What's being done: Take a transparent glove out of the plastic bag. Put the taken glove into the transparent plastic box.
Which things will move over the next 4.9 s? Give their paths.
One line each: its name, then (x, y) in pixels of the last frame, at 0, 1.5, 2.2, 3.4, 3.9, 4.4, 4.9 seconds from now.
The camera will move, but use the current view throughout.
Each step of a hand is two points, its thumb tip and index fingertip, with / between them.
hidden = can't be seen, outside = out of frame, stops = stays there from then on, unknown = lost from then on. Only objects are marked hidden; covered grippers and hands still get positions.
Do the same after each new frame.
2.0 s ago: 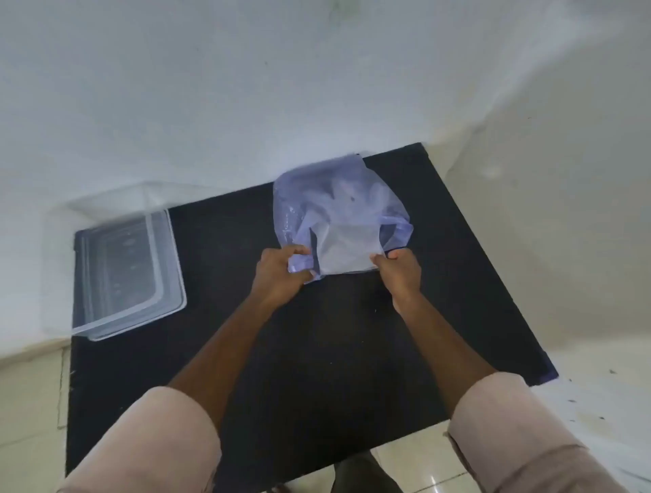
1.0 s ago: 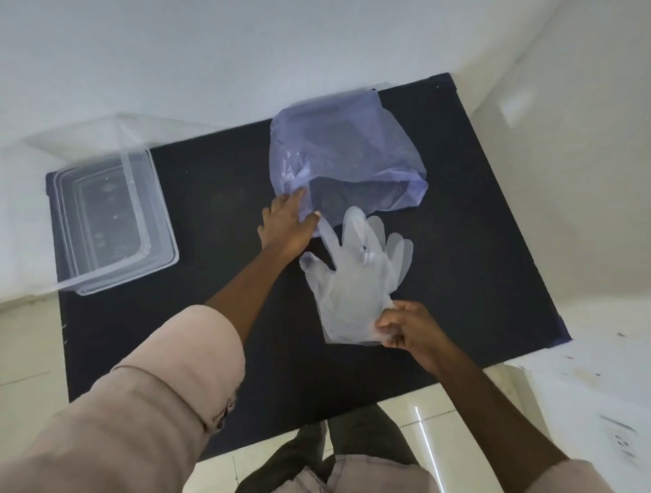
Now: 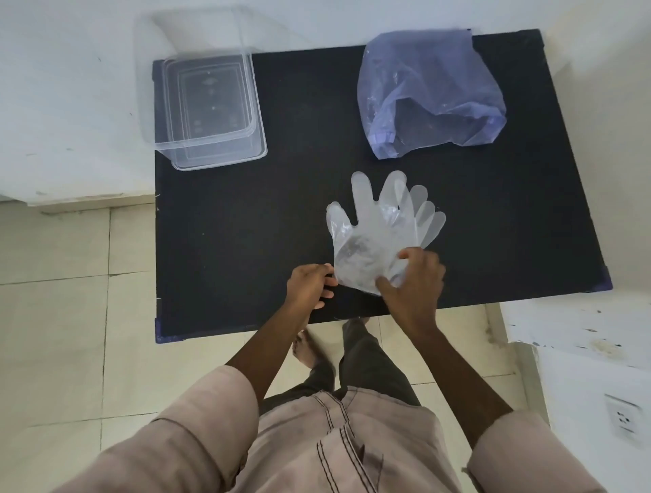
transparent plastic glove: (372, 238) (375, 232) (374, 230) (427, 166) (441, 169) (419, 153) (378, 149)
left hand: (326, 266)/(334, 271) (335, 267)/(355, 267) (374, 315)/(363, 271) (393, 241)/(388, 218) (444, 132)/(441, 125) (390, 110)/(390, 114) (344, 101)/(346, 101)
right hand: (375, 274)/(399, 257) (343, 280)/(362, 261) (369, 251)/(375, 251) (444, 144)/(448, 155) (465, 144)/(471, 134) (495, 118)/(492, 118) (460, 95)/(453, 105)

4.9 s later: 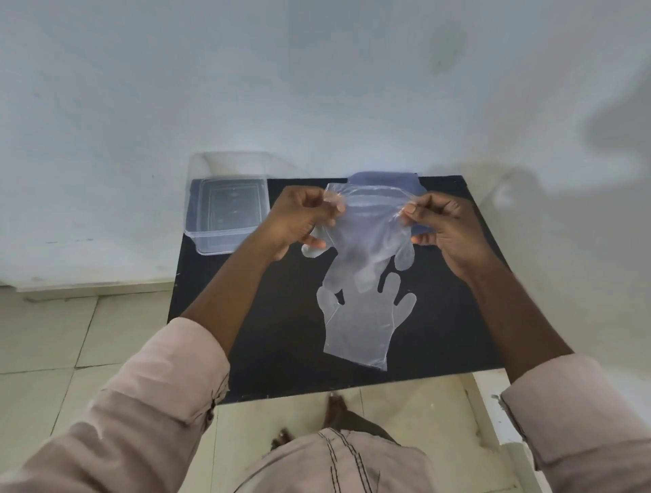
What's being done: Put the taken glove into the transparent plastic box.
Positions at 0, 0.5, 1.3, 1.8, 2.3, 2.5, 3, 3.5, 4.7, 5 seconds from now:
transparent plastic glove: (363, 234) (359, 216) (261, 187) (234, 159) (208, 126) (198, 96) (223, 168) (226, 197) stops
left hand: (343, 206)/(343, 207) (329, 181)/(332, 188) (239, 163)/(243, 173) (205, 136)/(207, 140) (178, 102)/(180, 102) (167, 80)/(172, 83) (203, 202)/(204, 204) (215, 223)/(209, 233) (211, 207)/(212, 193) (212, 208)/(213, 194)
right hand: (408, 206)/(405, 211) (391, 176)/(387, 180) (299, 155)/(296, 163) (268, 124)/(264, 128) (239, 96)/(233, 100) (238, 74)/(233, 78) (246, 192)/(248, 197) (247, 226)/(249, 225) (246, 233)/(245, 239) (251, 227)/(252, 231)

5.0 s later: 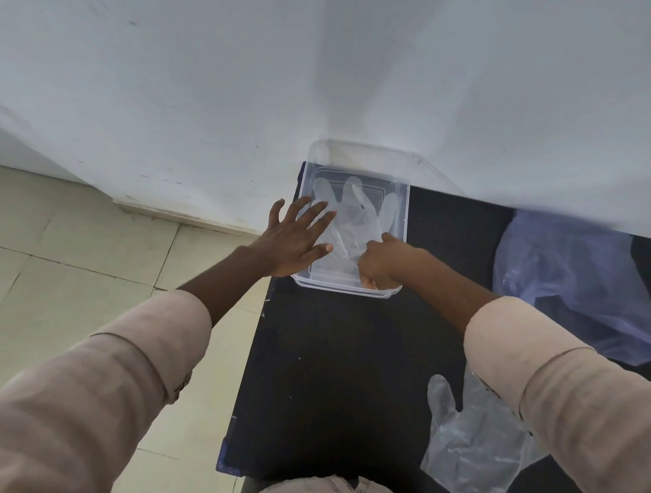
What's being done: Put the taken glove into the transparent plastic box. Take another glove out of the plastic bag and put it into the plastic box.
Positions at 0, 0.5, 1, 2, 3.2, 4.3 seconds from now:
transparent plastic glove: (347, 231) (351, 232) (350, 232) (352, 255) stops
transparent plastic glove: (478, 437) (478, 437) (478, 437) (478, 437) (482, 431) (529, 470)
left hand: (331, 245)/(332, 212) (338, 240)/(344, 210) (334, 234)/(337, 207) (441, 231)/(451, 234) (431, 483)/(435, 472) (518, 488)/outside
right hand: (370, 275)/(368, 274) (372, 195)/(371, 186) (370, 198)/(380, 176) (462, 240)/(458, 239) outside outside

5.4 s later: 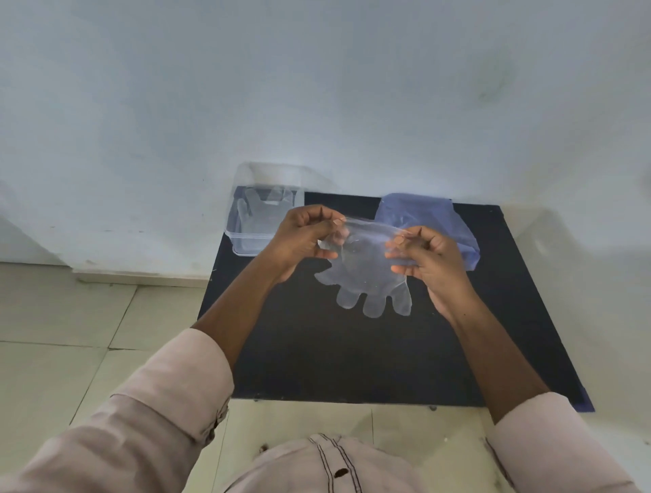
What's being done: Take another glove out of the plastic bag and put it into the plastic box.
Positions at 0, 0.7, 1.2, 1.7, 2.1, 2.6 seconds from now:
transparent plastic glove: (366, 266) (278, 202) (262, 139) (267, 137) (269, 185) (267, 198)
left hand: (336, 223)/(340, 223) (253, 180)/(262, 186) (240, 121)/(243, 120) (244, 154)/(245, 154) (251, 217)/(250, 222) (249, 229)/(247, 231)
right hand: (397, 234)/(393, 238) (316, 180)/(309, 187) (291, 125)/(285, 122) (287, 153)/(285, 159) (289, 211)/(288, 214) (293, 228)/(287, 231)

